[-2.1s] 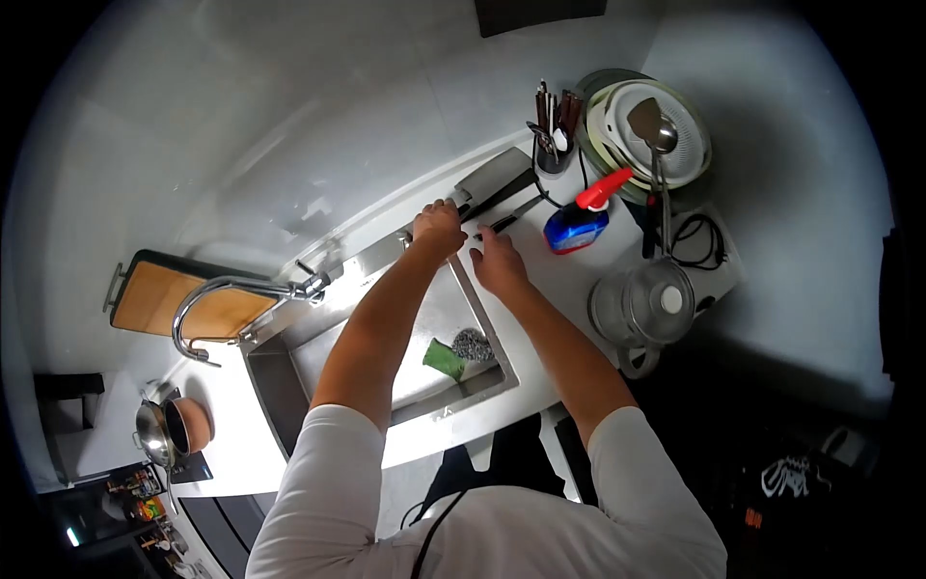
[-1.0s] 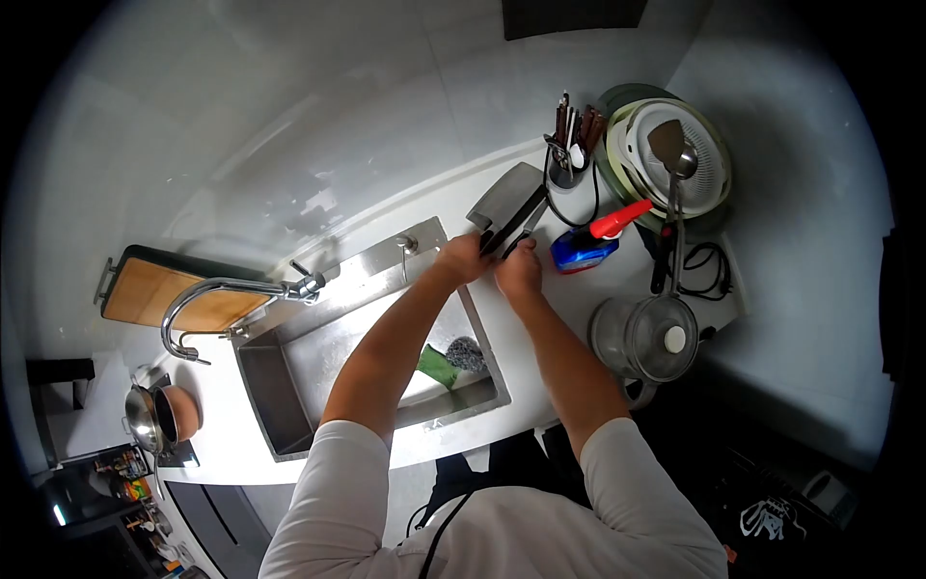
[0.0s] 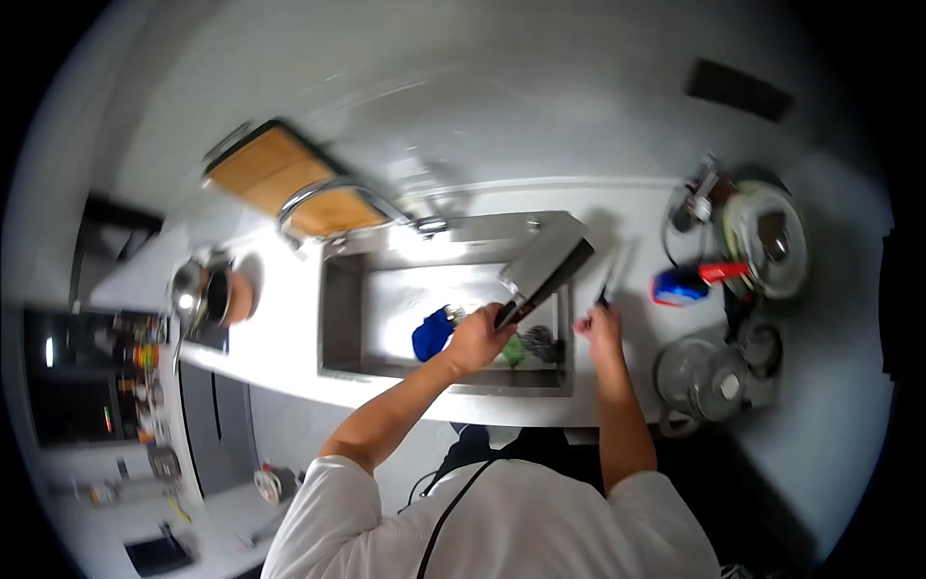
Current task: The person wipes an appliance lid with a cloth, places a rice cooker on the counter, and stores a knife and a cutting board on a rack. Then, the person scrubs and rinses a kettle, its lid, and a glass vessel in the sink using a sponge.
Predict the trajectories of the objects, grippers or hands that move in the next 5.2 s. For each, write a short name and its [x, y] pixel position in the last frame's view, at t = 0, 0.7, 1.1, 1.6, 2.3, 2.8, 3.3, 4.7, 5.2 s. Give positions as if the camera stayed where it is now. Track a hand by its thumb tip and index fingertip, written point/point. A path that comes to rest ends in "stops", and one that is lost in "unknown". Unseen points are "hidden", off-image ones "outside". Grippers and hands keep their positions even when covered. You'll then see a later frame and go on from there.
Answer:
steel cleaver with black and silver handle: [541, 261] [235, 383] [176, 362] [141, 369] [128, 362] [130, 361] [127, 366] [122, 354] [109, 343]
dark cleaver with brown handle: [558, 276] [269, 365] [201, 339] [157, 349] [140, 344] [142, 352] [138, 357] [133, 347] [119, 331]
small black-handled knife: [608, 282] hidden hidden hidden hidden [137, 342] [112, 323] [120, 318] [119, 316]
left hand: [513, 329]/[505, 318] [264, 432]/[262, 428] [200, 399]/[200, 398] [157, 388]/[157, 389] [141, 377]/[141, 378] [138, 373]/[139, 375] [134, 380]/[135, 381] [127, 370]/[128, 370] [117, 353]/[119, 354]
right hand: [590, 305]/[591, 304] [264, 409]/[266, 407] [196, 384]/[197, 381] [154, 378]/[154, 377] [137, 370]/[138, 369] [138, 344]/[140, 348] [110, 317]/[109, 317] [117, 314]/[117, 314] [115, 352]/[118, 353]

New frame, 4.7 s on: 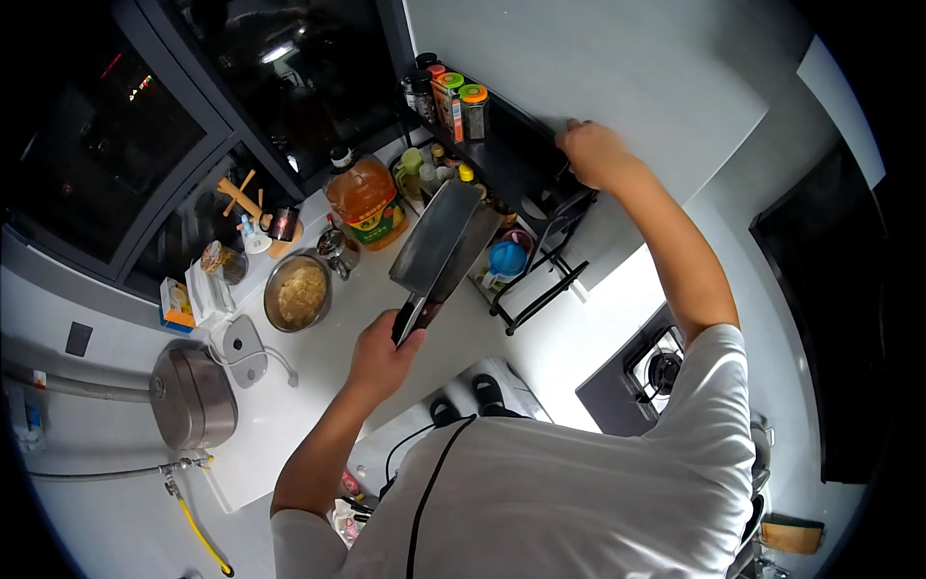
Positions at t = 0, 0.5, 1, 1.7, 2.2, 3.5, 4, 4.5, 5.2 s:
steel cleaver with black and silver handle: [434, 243] [464, 165] [432, 133] [418, 182] [450, 177] [408, 193] [423, 184] [486, 153] [532, 62]
dark cleaver with brown handle: [469, 252] [503, 170] [537, 76] [504, 61] [503, 61] hidden [472, 63] stops
left hand: [421, 333]/[409, 322] [478, 267]/[471, 270] [439, 239]/[424, 239] [412, 280]/[397, 277] [435, 272]/[419, 269] [408, 281]/[391, 280] [415, 272]/[395, 265] [437, 236]/[419, 206] [384, 246]/[371, 213]
right hand: [576, 155]/[568, 147] [473, 249]/[461, 255] [575, 121]/[581, 112] [535, 50]/[547, 61] [531, 44]/[538, 55] [464, 67]/[464, 64] [467, 52]/[459, 46] [442, 225]/[425, 198] [537, 53]/[540, 47]

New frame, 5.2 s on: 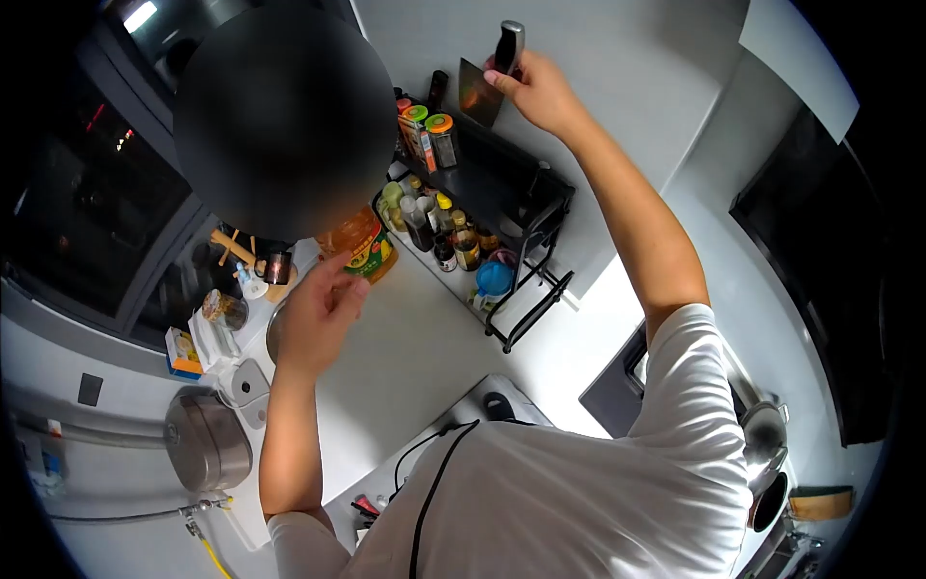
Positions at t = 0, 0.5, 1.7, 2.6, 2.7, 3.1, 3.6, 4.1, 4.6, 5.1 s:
steel cleaver with black and silver handle: [485, 87] [492, 104] [515, 131] stops
left hand: [364, 286]/[350, 255] [355, 308]/[346, 288] [415, 338]/[408, 318] [390, 542]/[382, 536] [403, 566]/[395, 563] outside outside outside outside outside
right hand: [487, 77]/[491, 70] [490, 99]/[507, 92] [590, 175]/[599, 161] [435, 458]/[433, 447] [432, 484]/[429, 474] [423, 537]/[418, 528] outside outside outside outside

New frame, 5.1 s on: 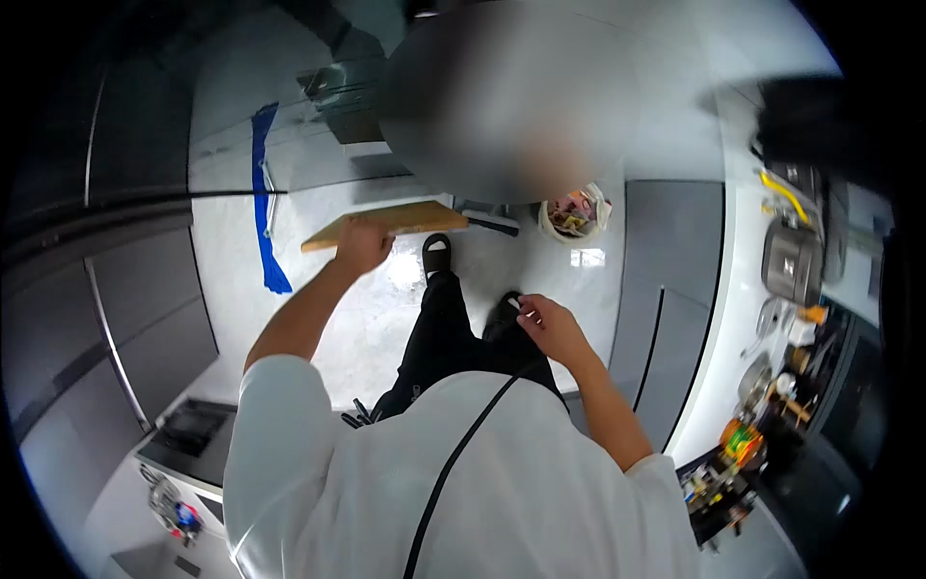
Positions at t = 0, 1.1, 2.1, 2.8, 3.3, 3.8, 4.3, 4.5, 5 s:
large wooden cutting board: [388, 224] [692, 472] outside outside [587, 568] [589, 559] [580, 542] stops
left hand: [391, 240]/[381, 236] [729, 556]/[736, 558] outside outside outside outside outside [671, 530]/[676, 525] [673, 519]/[672, 515]
right hand: [522, 319]/[524, 301] [664, 545]/[671, 539] outside outside outside outside stops

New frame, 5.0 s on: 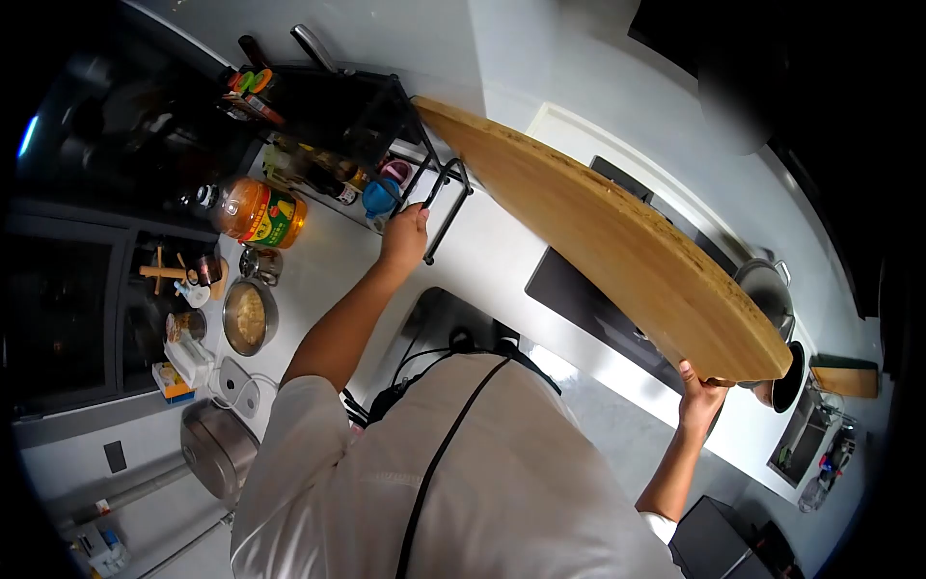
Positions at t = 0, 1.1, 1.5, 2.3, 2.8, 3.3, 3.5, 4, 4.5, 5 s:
large wooden cutting board: [608, 246] [630, 241] [601, 214] [563, 182] [531, 159] [474, 140] [450, 127] [431, 120] [422, 111] [420, 107]
left hand: [426, 210]/[425, 207] [531, 151]/[534, 127] [529, 130]/[531, 105] [502, 131]/[501, 110] [456, 170]/[446, 148] [423, 220]/[419, 208] stops
right hand: [681, 362]/[709, 346] [699, 347]/[722, 329] [675, 324]/[695, 305] [639, 279]/[653, 263] [617, 252]/[625, 239] [557, 211]/[560, 207] [531, 196]/[536, 197] [505, 181]/[521, 186] [483, 165]/[499, 162] [487, 175]/[495, 160]

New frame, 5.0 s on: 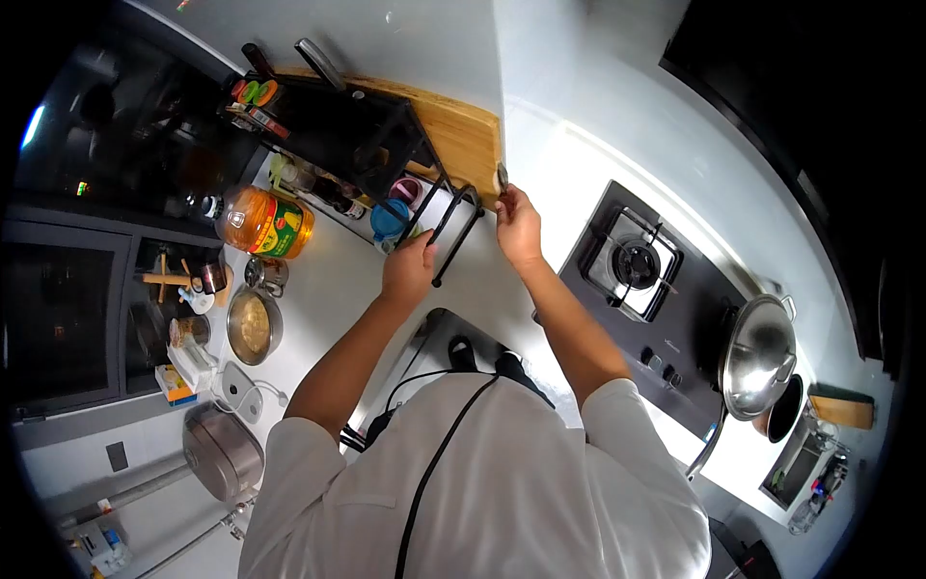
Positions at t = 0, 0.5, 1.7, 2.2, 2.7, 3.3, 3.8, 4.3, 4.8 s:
large wooden cutting board: [434, 127] [435, 127] [426, 116] [426, 114] [411, 104] [421, 105] stops
black metal spice rack: [352, 152] [347, 149] [332, 144] [335, 152] [331, 147] [329, 146] [326, 148] [349, 160] [377, 197]
left hand: [433, 244]/[431, 231] [436, 245]/[431, 243] [438, 243]/[434, 242] [447, 247]/[443, 246] [447, 248]/[443, 242] [442, 243]/[439, 233] [443, 244]/[439, 235] [443, 244]/[440, 236] [514, 337]/[524, 302]
right hand: [501, 203]/[509, 187] [494, 210]/[510, 188] [500, 183]/[506, 192] [500, 188]/[507, 192] [481, 186]/[486, 184] [484, 191]/[492, 191] [480, 243]/[493, 229] [469, 276]/[476, 249] [532, 371]/[550, 350]

